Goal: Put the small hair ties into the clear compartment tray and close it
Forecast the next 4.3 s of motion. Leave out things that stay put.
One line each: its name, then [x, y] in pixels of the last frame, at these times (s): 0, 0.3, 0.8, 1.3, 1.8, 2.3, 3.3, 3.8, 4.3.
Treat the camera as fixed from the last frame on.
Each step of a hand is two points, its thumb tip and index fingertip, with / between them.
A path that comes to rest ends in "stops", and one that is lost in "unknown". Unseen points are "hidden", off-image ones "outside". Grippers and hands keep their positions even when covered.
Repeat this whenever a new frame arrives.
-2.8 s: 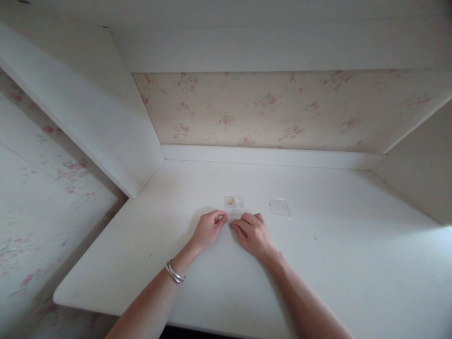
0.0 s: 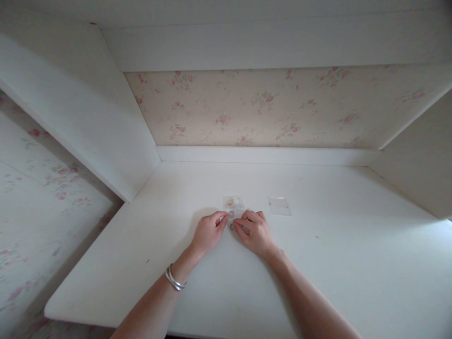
left hand: [228, 217]/[230, 218] [232, 229]/[234, 231] [231, 231]/[234, 233] [229, 219]/[231, 221] [232, 213]/[234, 213] [224, 212]/[226, 211] [232, 234]/[233, 235] [229, 220]/[231, 222] [231, 214]/[234, 214]
right hand: [237, 224]/[234, 225] [239, 215]/[235, 213] [240, 211]/[237, 210] [238, 224]/[235, 225] [234, 232]/[232, 235] [236, 231]/[233, 233] [236, 212]/[233, 211] [248, 219]/[246, 222] [244, 228]/[241, 229]

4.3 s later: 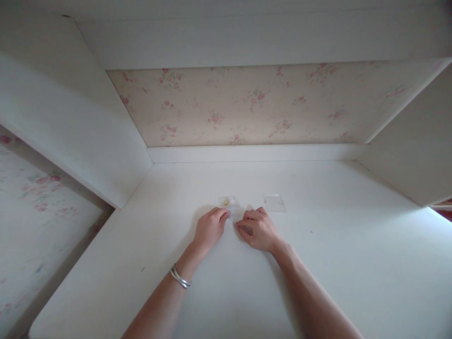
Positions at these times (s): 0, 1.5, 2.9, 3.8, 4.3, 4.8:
left hand: [227, 214]/[230, 214] [235, 226]/[239, 227] [237, 221]/[239, 223] [235, 226]/[237, 228] [231, 214]/[231, 216] [233, 199]/[233, 200]
right hand: [241, 228]/[238, 229] [241, 201]/[237, 200] [245, 216]/[240, 217] [247, 197]/[243, 197] [240, 230]/[237, 230] [241, 226]/[237, 228]

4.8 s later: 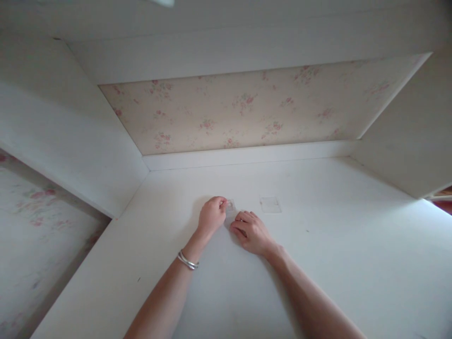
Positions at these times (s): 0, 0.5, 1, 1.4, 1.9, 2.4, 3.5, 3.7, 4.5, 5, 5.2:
left hand: [226, 202]/[227, 203] [228, 218]/[232, 218] [231, 234]/[234, 236] [228, 234]/[232, 236] [229, 221]/[233, 223] [228, 203]/[231, 205] [229, 235]/[233, 238] [232, 236]/[235, 238] [242, 232]/[244, 235] [242, 232]/[244, 234] [235, 218]/[237, 219]
right hand: [235, 229]/[231, 232] [240, 211]/[237, 212] [237, 208]/[233, 208] [233, 204]/[230, 205] [245, 230]/[241, 227] [245, 229]/[240, 231] [240, 214]/[238, 214] [249, 215]/[247, 217] [249, 218]/[244, 219] [249, 219]/[244, 220] [246, 224]/[242, 225]

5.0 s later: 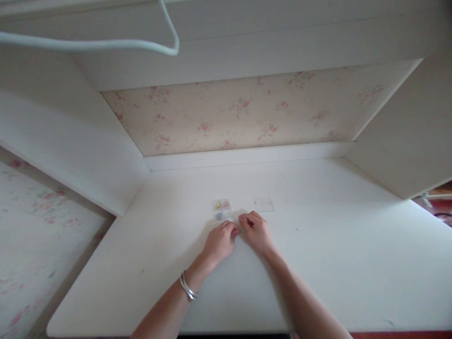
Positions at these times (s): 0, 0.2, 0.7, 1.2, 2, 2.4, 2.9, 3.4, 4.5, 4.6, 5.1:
clear compartment tray: [222, 209] [222, 209] [222, 209] [222, 209] [222, 209] [222, 209] [221, 212] [223, 212] [222, 217] [222, 218] [220, 221]
clear plastic lid: [263, 203] [263, 203] [263, 203] [263, 203] [260, 201] [252, 196] [221, 205] [220, 206] [222, 213] [225, 209] [217, 218]
left hand: [236, 231]/[238, 232] [229, 218]/[232, 218] [214, 214]/[217, 213] [209, 221]/[214, 220] [208, 223]/[212, 221] [207, 223]/[211, 220] [211, 223]/[210, 207] [209, 221]/[213, 210] [210, 219]/[212, 212] [211, 220]/[213, 212] [218, 230]/[215, 213]
right hand: [242, 219]/[238, 220] [239, 223]/[236, 224] [239, 232]/[236, 235] [228, 212]/[227, 214] [252, 206]/[260, 192] [244, 199]/[252, 191] [223, 212]/[225, 199] [219, 214]/[222, 196] [219, 220]/[220, 204] [222, 215]/[225, 203] [222, 215]/[224, 209]

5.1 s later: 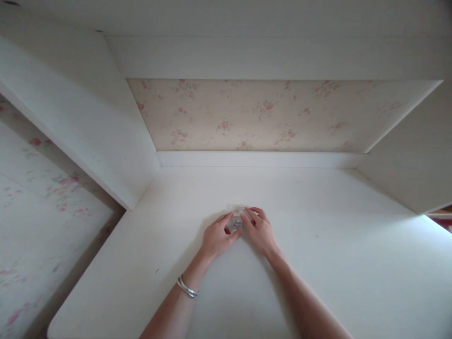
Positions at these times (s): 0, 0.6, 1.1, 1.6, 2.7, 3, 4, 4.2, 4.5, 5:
clear compartment tray: [236, 222] [237, 221] [238, 224] [239, 227] [237, 226] [237, 225] [233, 226] [234, 225] [235, 225] [252, 216]
clear plastic lid: [237, 218] [239, 216] [240, 219] [241, 222] [238, 222] [237, 222] [236, 223] [236, 223] [237, 223] [253, 214]
left hand: [241, 231]/[235, 213] [238, 225]/[234, 212] [236, 222]/[233, 213] [233, 220]/[232, 213] [238, 234]/[235, 213] [238, 236]/[234, 212] [240, 241]/[233, 213] [239, 241]/[234, 214] [236, 237]/[233, 214] [243, 238]/[235, 212]
right hand: [244, 215]/[244, 209] [246, 218]/[244, 211] [248, 217]/[245, 212] [246, 219]/[243, 215] [249, 229]/[242, 213] [247, 228]/[242, 213] [243, 224]/[239, 215] [243, 225]/[239, 214] [236, 236]/[239, 214] [251, 221]/[250, 210]

